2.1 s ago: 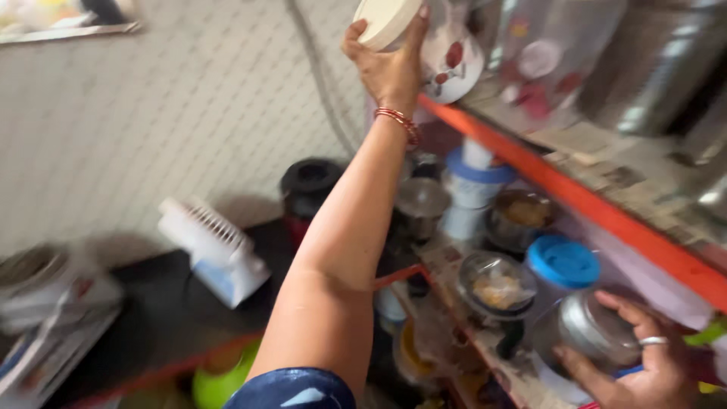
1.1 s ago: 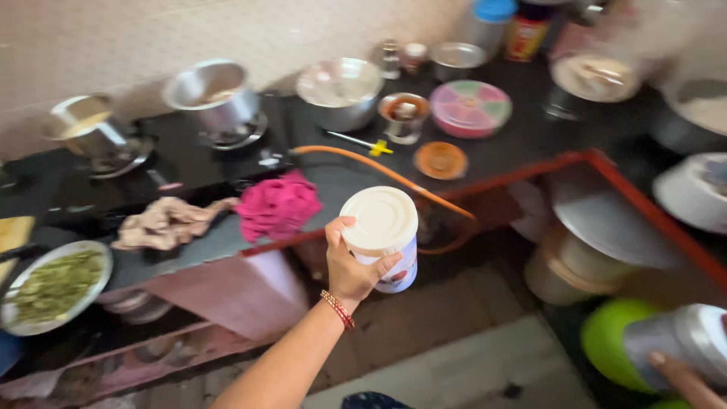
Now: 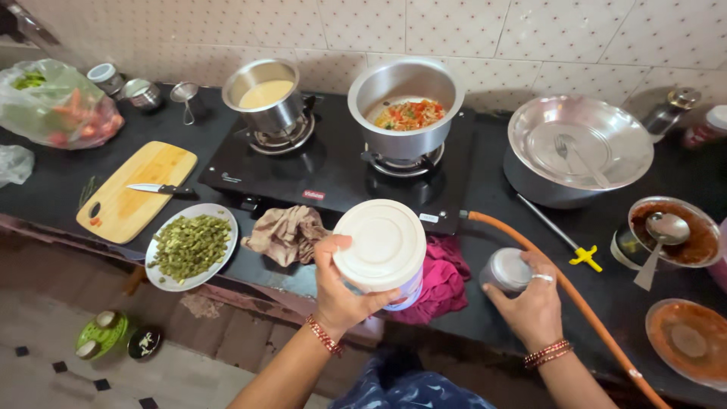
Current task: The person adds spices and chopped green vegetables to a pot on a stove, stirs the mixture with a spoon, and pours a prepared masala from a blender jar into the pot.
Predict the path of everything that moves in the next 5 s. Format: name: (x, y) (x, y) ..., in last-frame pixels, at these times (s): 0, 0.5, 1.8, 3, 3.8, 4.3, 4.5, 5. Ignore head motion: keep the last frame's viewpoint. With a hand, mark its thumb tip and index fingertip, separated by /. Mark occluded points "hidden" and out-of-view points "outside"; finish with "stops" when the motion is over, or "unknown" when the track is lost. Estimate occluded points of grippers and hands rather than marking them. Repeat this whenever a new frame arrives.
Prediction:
clear plastic jar with red flower print: (389, 270) (470, 247) (496, 263) stops
cream plastic jar lid: (378, 243) (478, 226) (520, 237) stops
small steel turmeric tin: (505, 274) (550, 206) (537, 223) stops
small round steel tin lid: (512, 267) (559, 201) (545, 212) stops
long steel serving spoon: (659, 244) (659, 244) (643, 234) (386, 91) (398, 99) (409, 105) (381, 120) (394, 106)
left hand: (396, 290)/(346, 243) (476, 278)/(446, 212) (432, 273)/(435, 271) (327, 157)/(324, 152) (325, 154)/(327, 136) (321, 152)/(323, 137) (319, 148)/(321, 134) (316, 145)/(320, 133)
right hand: (487, 286)/(527, 255) (526, 218)/(579, 194) (667, 264)/(637, 262) (409, 83)/(413, 85) (427, 97)/(436, 101) (431, 102)/(441, 95) (422, 115)/(421, 119) (428, 105)/(433, 106)

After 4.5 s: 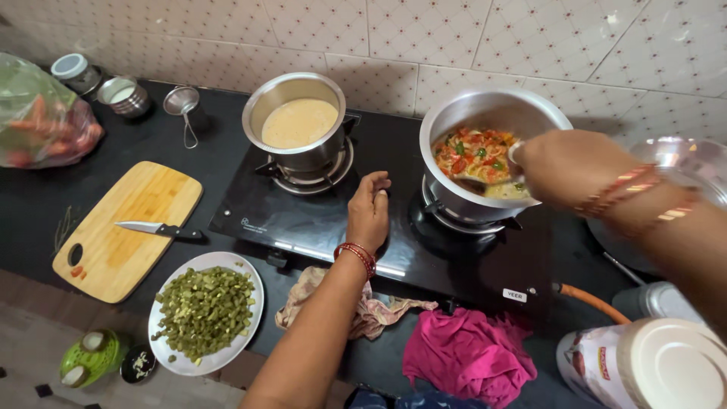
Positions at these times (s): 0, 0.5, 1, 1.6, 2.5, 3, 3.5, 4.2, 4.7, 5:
long steel serving spoon: (488, 184) (507, 167) (529, 160) (496, 184) (475, 145) (525, 178) (500, 146) (525, 178) (516, 132) (531, 193)
right hand: (541, 179)/(531, 178) (551, 166)/(550, 163) (560, 170)/(562, 158) (550, 184)/(543, 183) (524, 141)/(514, 136) (575, 145)/(589, 147) (535, 158)/(534, 154) (582, 166)/(572, 162) (562, 135)/(550, 121) (581, 183)/(567, 178)

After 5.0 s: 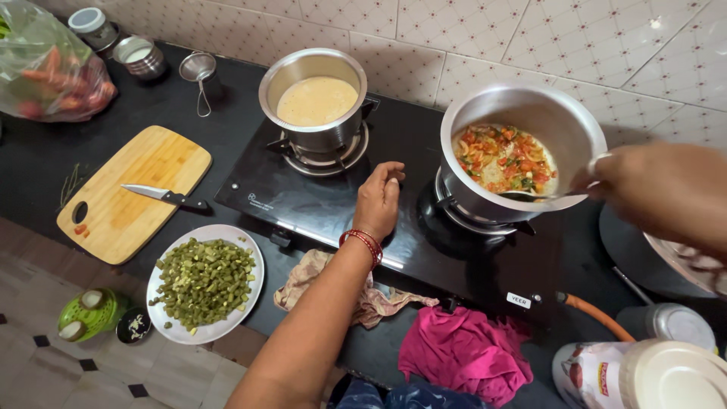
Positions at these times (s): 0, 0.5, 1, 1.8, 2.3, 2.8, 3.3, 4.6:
small steel turmeric tin: (655, 324) (655, 324) (655, 324) (655, 324) (655, 324) (655, 324) (653, 301) (462, 326)
small round steel tin lid: (685, 326) (685, 326) (685, 326) (685, 326) (685, 326) (685, 326) (667, 300) (469, 272)
long steel serving spoon: (548, 197) (519, 124) (536, 188) (565, 161) (557, 183) (571, 188) stops
left hand: (391, 179)/(399, 166) (391, 179)/(399, 166) (390, 181)/(398, 167) (394, 179)/(402, 167) (436, 217)/(428, 221) (584, 322)/(575, 316) (583, 291)/(596, 284) (458, 365)/(465, 281)
right hand: (601, 191)/(586, 185) (566, 123)/(560, 118) (583, 180)/(578, 180) (627, 172)/(609, 157) (609, 187)/(598, 182) outside (638, 311)/(669, 281) (492, 265)/(461, 283)

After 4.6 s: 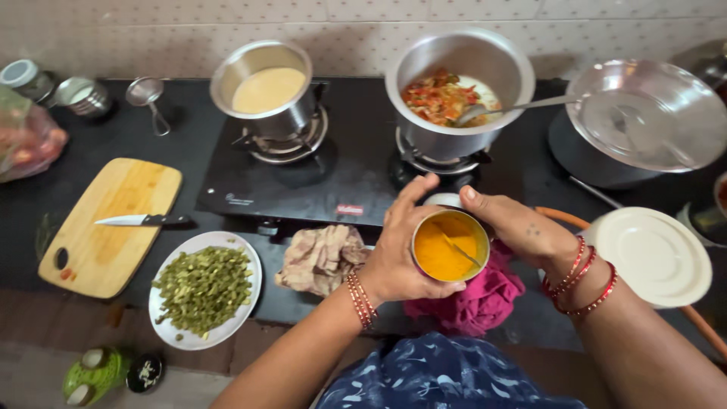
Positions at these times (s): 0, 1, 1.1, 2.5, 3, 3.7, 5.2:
clear plastic jar with red flower print: (619, 261) (619, 261) (619, 261) (619, 261) (619, 261) (619, 261) (610, 250)
cream plastic jar lid: (650, 256) (650, 256) (650, 256) (650, 256) (650, 256) (650, 256) (640, 242)
small steel turmeric tin: (450, 247) (383, 229) (384, 231) (363, 193) (378, 189) (405, 218) outside
small round steel tin lid: (445, 201) (360, 194) (361, 194) (336, 164) (359, 162) (406, 179) outside
tiny turmeric-stained spoon: (458, 248) (408, 226) (410, 224) (476, 50) (406, 174) (423, 220) hidden
left hand: (456, 286)/(443, 208) (409, 252)/(368, 192) (410, 251)/(369, 195) (396, 216)/(353, 166) (412, 219)/(374, 167) (432, 261)/(417, 188) (613, 306)/(582, 195)
right hand: (465, 192)/(444, 220) (422, 244)/(432, 245) (422, 241)/(432, 242) (492, 59)/(509, 55) (429, 173)/(436, 162) (452, 166)/(430, 171) outside

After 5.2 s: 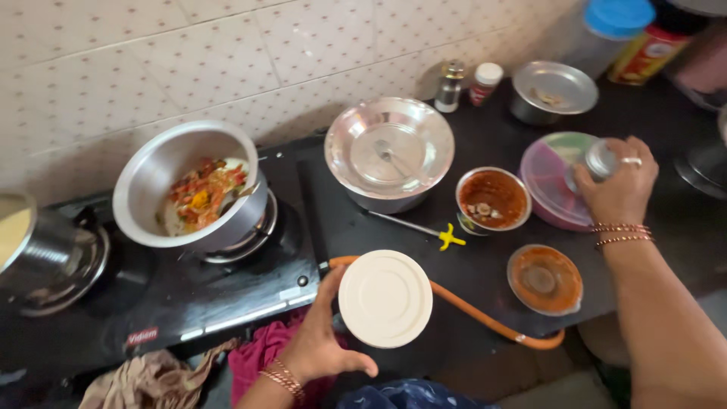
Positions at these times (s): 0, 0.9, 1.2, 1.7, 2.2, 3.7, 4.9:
clear plastic jar with red flower print: (378, 304) (385, 333) (378, 343) (392, 354) (388, 361) outside hidden
cream plastic jar lid: (385, 298) (402, 304) (403, 304) (433, 322) (436, 314) hidden (402, 273)
small steel turmeric tin: (591, 168) (570, 207) (570, 207) (570, 207) (570, 207) hidden hidden
small round steel tin lid: (603, 157) (592, 184) hidden hidden hidden hidden hidden
white plastic spoon: hidden hidden hidden hidden hidden (309, 401) (164, 310)
left hand: (373, 374)/(341, 261) (421, 341)/(373, 272) (424, 345)/(376, 272) (421, 355)/(404, 263) (426, 372)/(404, 275) outside/(236, 346) (152, 389)/(23, 341)
right hand: (582, 169)/(611, 149) (412, 356)/(368, 269) (422, 371)/(369, 269) (453, 369)/(389, 306) (487, 378)/(411, 299) (315, 350)/(315, 324) (186, 301)/(196, 308)

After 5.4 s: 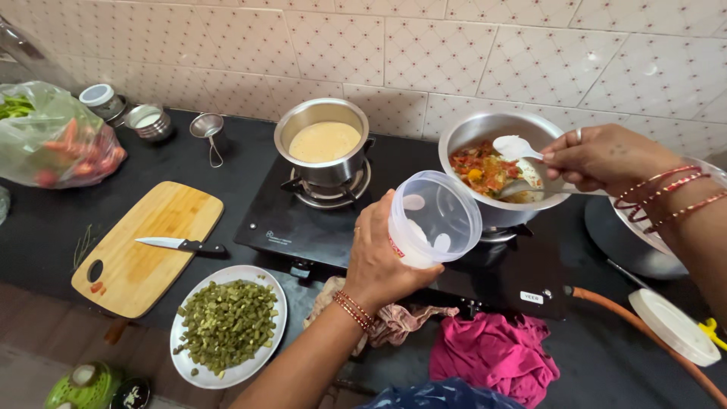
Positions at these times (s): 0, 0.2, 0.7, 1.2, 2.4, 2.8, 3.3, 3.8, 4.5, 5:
clear plastic jar with red flower print: (432, 222) (424, 220) (422, 218) (423, 218) (423, 218) (425, 219) (447, 240) (445, 221) stops
white plastic spoon: (520, 150) (522, 145) (529, 137) (535, 134) (549, 121) (505, 138) (493, 172) (480, 208) (489, 205) (491, 199)
left hand: (436, 270)/(390, 191) (429, 269)/(382, 192) (428, 267)/(379, 190) (428, 266)/(380, 190) (428, 268)/(381, 191) (429, 268)/(381, 191) (448, 281)/(427, 204) (444, 264)/(407, 188) (446, 261)/(404, 183) (446, 260)/(403, 182)
right hand: (547, 157)/(546, 165) (548, 152)/(546, 159) (553, 146)/(550, 151) (558, 141)/(557, 145) (566, 129)/(574, 128) (538, 147)/(536, 140) (447, 257)/(446, 249) (510, 211)/(507, 212) (519, 210)/(521, 216) (524, 220)/(518, 215)

